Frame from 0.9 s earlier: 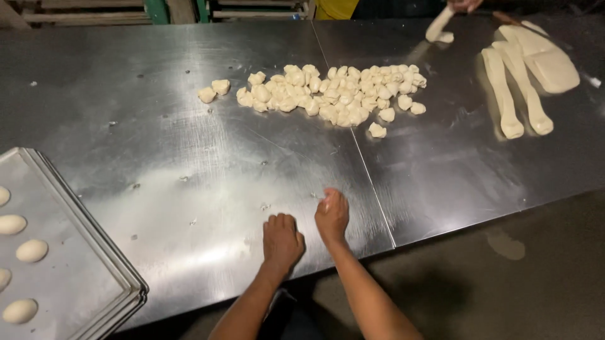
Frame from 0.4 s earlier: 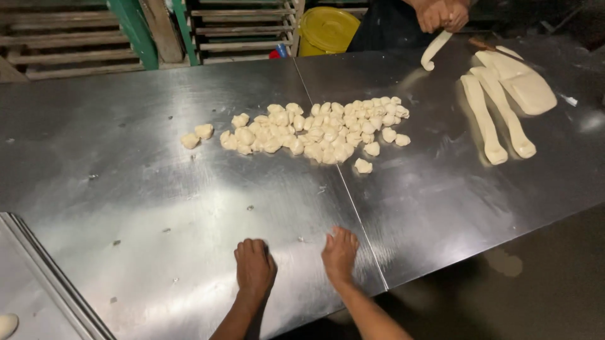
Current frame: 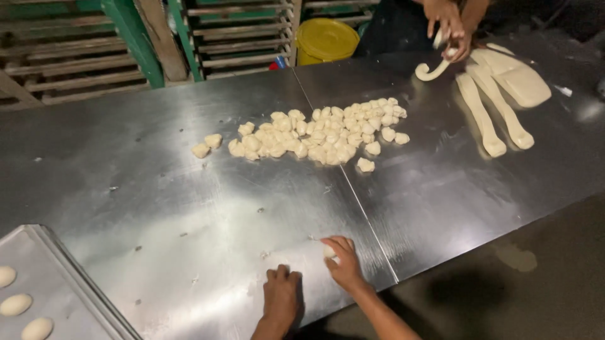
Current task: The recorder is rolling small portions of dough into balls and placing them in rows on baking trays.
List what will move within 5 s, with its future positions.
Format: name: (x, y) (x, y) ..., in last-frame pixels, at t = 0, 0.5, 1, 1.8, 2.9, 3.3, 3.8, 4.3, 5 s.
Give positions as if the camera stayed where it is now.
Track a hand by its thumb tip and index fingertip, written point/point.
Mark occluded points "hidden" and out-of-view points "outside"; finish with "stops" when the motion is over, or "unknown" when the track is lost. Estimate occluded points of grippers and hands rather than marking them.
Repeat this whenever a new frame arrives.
small round dough ball: (330, 251) (198, 288) outside outside stops
left hand: (292, 291)/(296, 279) outside outside outside outside outside outside outside outside
right hand: (326, 253)/(328, 237) (198, 296)/(199, 275) outside outside outside outside outside outside outside

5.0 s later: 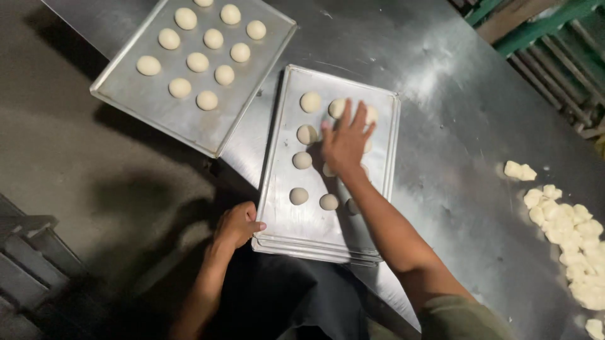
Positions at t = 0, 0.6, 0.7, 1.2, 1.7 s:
right hand: (322, 137)/(352, 119) (271, 147)/(288, 118) (264, 165)/(283, 135) (303, 180)/(317, 145) (369, 190)/(381, 169)

